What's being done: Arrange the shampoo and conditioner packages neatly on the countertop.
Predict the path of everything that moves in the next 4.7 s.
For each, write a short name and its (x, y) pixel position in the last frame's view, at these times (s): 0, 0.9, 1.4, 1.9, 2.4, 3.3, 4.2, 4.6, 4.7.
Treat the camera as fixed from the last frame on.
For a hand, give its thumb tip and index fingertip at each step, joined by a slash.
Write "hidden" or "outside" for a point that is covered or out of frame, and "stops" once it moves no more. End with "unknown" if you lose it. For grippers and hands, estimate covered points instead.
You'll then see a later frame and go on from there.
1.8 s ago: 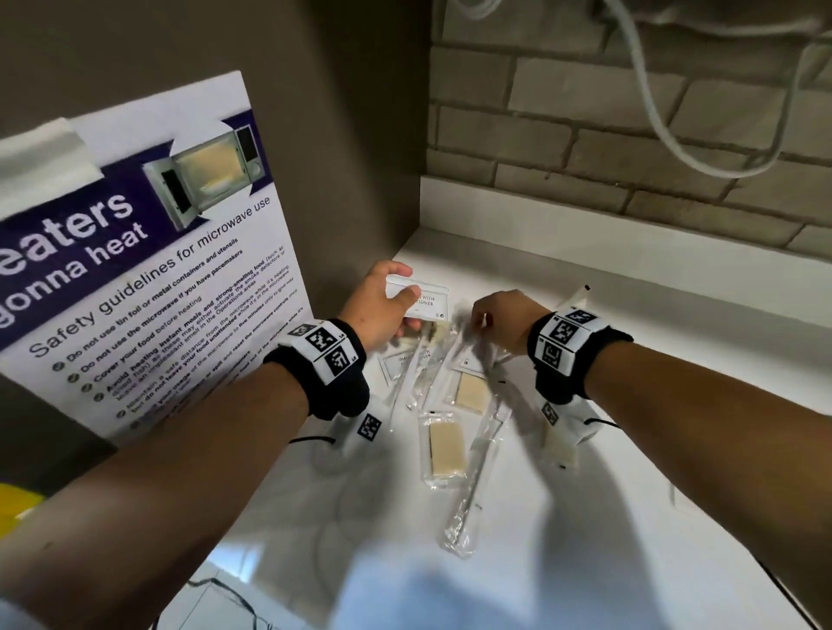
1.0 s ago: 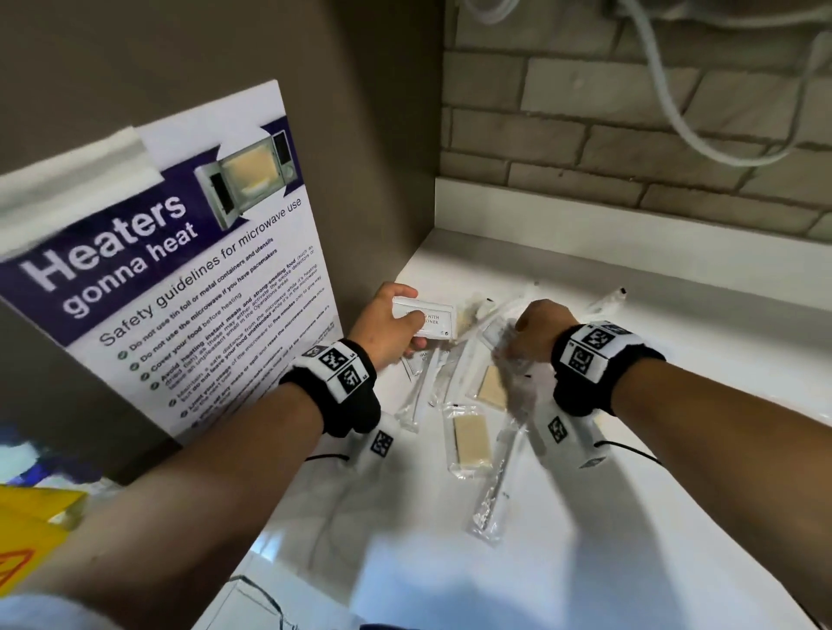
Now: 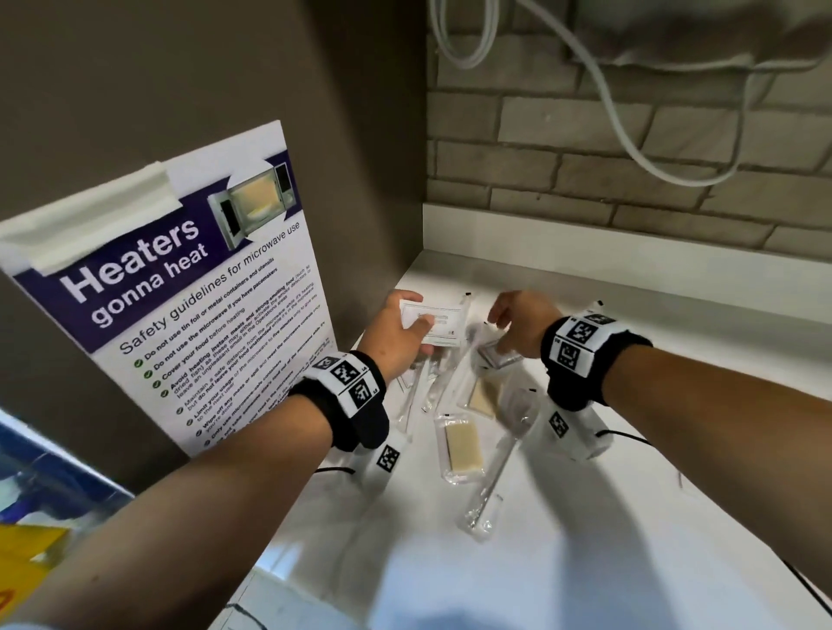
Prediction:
stack of white shampoo and conditioner sachets: (432, 322) (412, 308) (404, 317) (383, 315) (378, 324) (385, 309) (614, 398) (643, 474) (636, 457)
left hand: (431, 316)/(428, 300) (401, 306)/(402, 287) (402, 290)/(402, 292) (361, 299)/(358, 280) (355, 300)/(353, 274) (355, 290)/(361, 275) (590, 359)/(602, 354) (614, 449)/(634, 428) (613, 454)/(637, 420)
right hand: (499, 351)/(490, 325) (476, 371)/(472, 337) (404, 349)/(400, 305) (406, 382)/(413, 332) (405, 378)/(404, 363) (407, 307)/(405, 302) (597, 375)/(615, 342) (648, 450)/(647, 408) (641, 499)/(645, 404)

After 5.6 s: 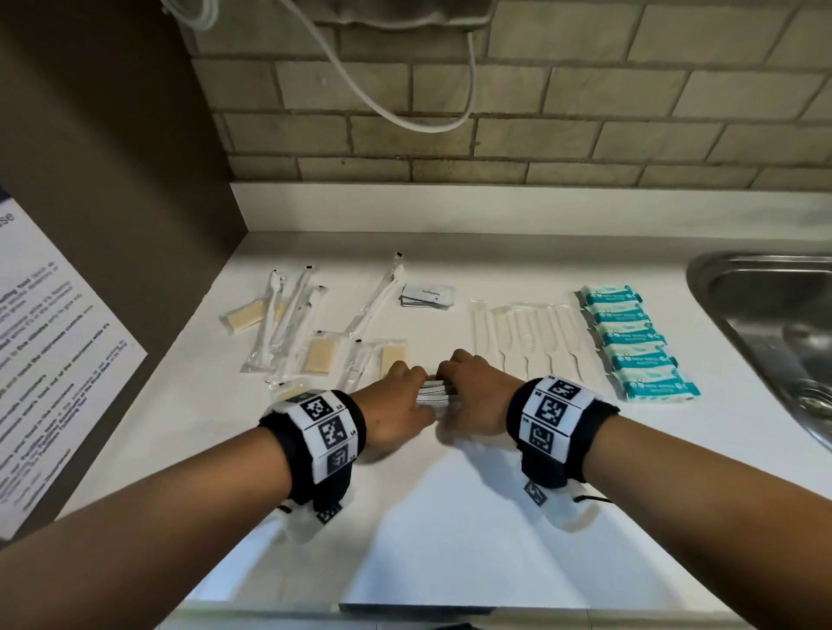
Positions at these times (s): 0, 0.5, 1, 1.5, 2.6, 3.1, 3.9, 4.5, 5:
stack of white shampoo and conditioner sachets: (434, 392) (434, 395) (425, 397) (446, 330) (384, 341) (426, 356) (427, 360) stops
left hand: (432, 407)/(429, 387) (419, 414)/(426, 389) (421, 400)/(425, 386) (385, 333)/(395, 312) (351, 363)/(367, 293) (419, 377)/(418, 350) (419, 386)/(415, 356) (410, 381)/(413, 357) (415, 325)/(403, 299)
right hand: (440, 430)/(442, 399) (441, 410)/(439, 392) (432, 413)/(442, 401) (443, 336)/(449, 336) (373, 344)/(395, 348) (419, 367)/(428, 347) (440, 387)/(438, 356) (438, 385)/(438, 356) (432, 327)/(439, 301)

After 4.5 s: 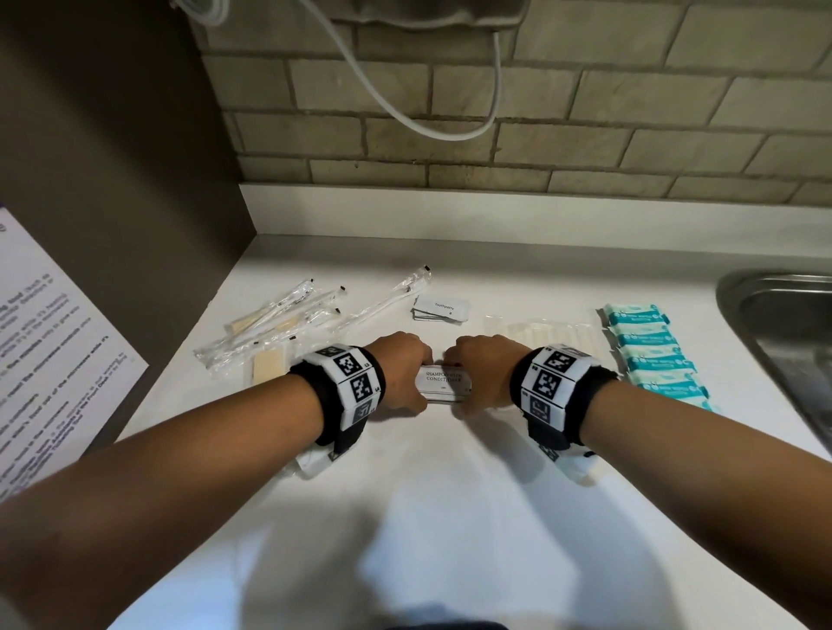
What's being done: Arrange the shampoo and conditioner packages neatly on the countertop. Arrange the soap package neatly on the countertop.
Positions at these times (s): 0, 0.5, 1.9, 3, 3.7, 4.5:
bunch of wrapped cream soap bars: (269, 365) (269, 365) (269, 365) (269, 365) (257, 338) (259, 328)
left hand: (422, 404)/(426, 376) (430, 346)/(417, 315) (427, 323)/(427, 303) (319, 467)/(299, 404) (239, 334)/(252, 336) (232, 321)/(207, 307)
right hand: (452, 410)/(452, 377) (448, 348)/(455, 318) (454, 323)/(452, 307) (327, 383)/(317, 365) (315, 373)/(330, 358) (253, 313)/(254, 303)

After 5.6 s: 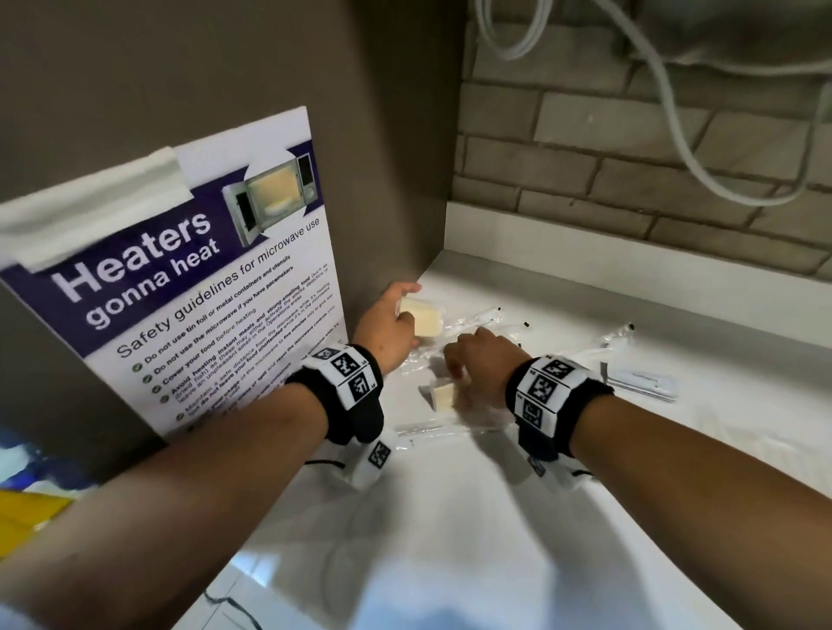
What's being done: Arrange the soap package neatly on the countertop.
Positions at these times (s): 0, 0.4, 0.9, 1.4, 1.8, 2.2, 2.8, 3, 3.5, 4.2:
bunch of wrapped cream soap bars: (421, 318) (449, 310) (433, 281) (425, 289) (429, 275) (428, 273) (550, 426) (559, 461) (577, 517) (582, 521)
left hand: (407, 318)/(429, 292) (445, 303)/(448, 292) (425, 272)/(432, 253) (419, 282)/(427, 261) (417, 265)/(424, 245) (420, 267)/(429, 241) (576, 416)/(585, 406) (571, 522)/(591, 461) (595, 559)/(598, 526) (582, 554)/(593, 520)
right hand: (460, 386)/(455, 376) (452, 330)/(457, 288) (460, 349)/(435, 327) (453, 384)/(429, 345) (430, 351)/(450, 338) (440, 344)/(440, 328) (557, 461)/(570, 424) (572, 512)/(596, 445) (607, 566)/(613, 536) (609, 590)/(606, 540)

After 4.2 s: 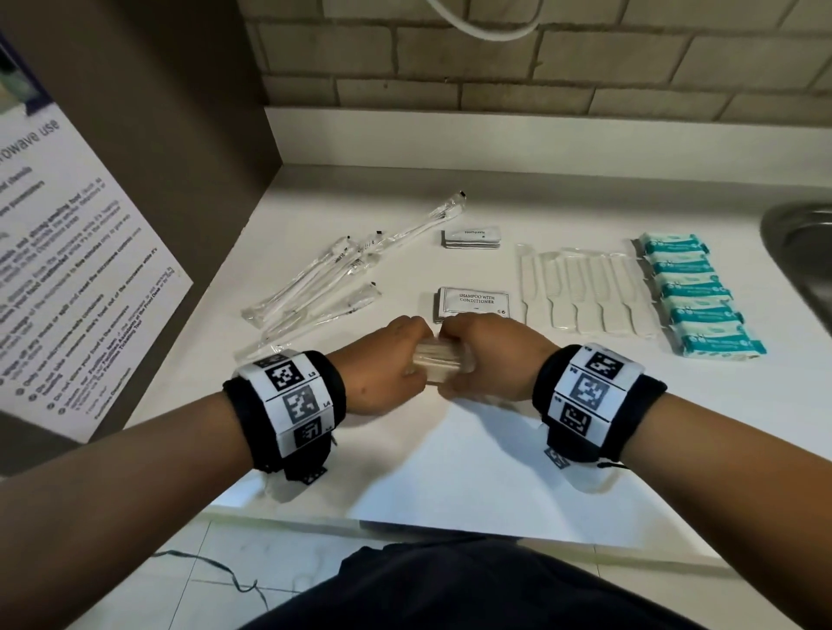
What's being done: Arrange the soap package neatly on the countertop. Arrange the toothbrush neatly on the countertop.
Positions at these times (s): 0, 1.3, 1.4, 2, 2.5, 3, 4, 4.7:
bunch of wrapped cream soap bars: (439, 357) (433, 363) (437, 363) (430, 362) (433, 364) (436, 366) (478, 231) (479, 260)
left hand: (424, 370)/(432, 345) (431, 381)/(425, 362) (433, 374)/(427, 365) (423, 387)/(421, 327) (417, 387)/(424, 359) (426, 389)/(426, 359) (468, 234)/(453, 215) (472, 262)/(451, 252)
right hand: (447, 387)/(442, 355) (439, 396)/(447, 366) (438, 398)/(446, 367) (441, 393)/(446, 364) (438, 393)/(435, 365) (441, 399)/(440, 364) (482, 243)/(491, 229) (483, 270)/(500, 270)

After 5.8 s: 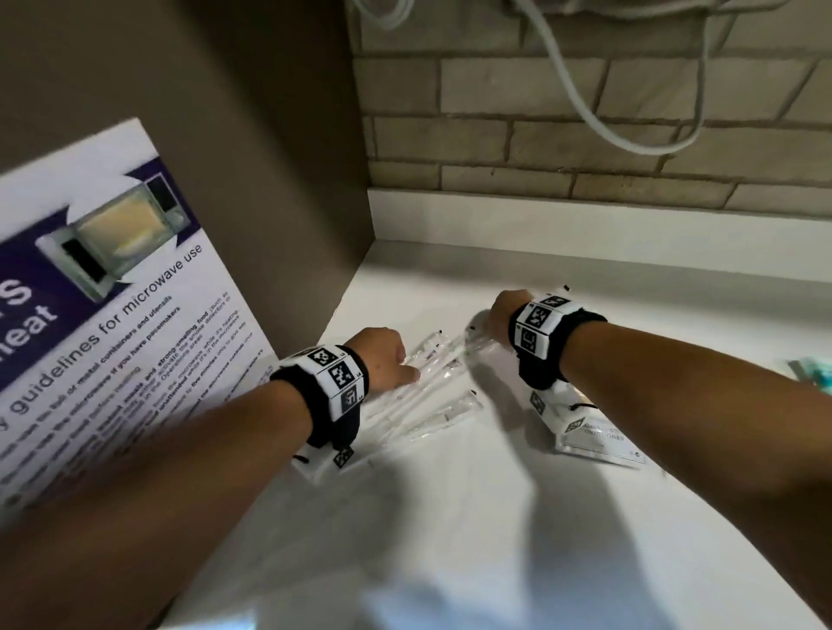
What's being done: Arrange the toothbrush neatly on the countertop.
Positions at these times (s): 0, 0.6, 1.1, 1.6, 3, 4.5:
wrapped white toothbrush: (491, 327) (494, 294) (519, 322) (487, 366) (508, 373) (504, 370)
wrapped white toothbrush: (410, 361) (397, 333) (386, 356) (386, 356) (386, 356) (388, 347)
wrapped white toothbrush: (422, 379) (422, 379) (445, 361) hidden (426, 359) (422, 354)
wrapped white toothbrush: (416, 430) (416, 430) (451, 413) hidden (480, 375) (473, 367)
left hand: (418, 371)/(397, 362) (411, 328)/(389, 328) (436, 429)/(425, 416) (474, 352)/(460, 364) (476, 431)/(478, 395) (382, 398)/(383, 399)
right hand: (489, 332)/(492, 330) (476, 317)/(495, 308) (499, 354)/(517, 352) (481, 397)/(484, 388) (493, 434)/(502, 421) (390, 412)/(400, 411)

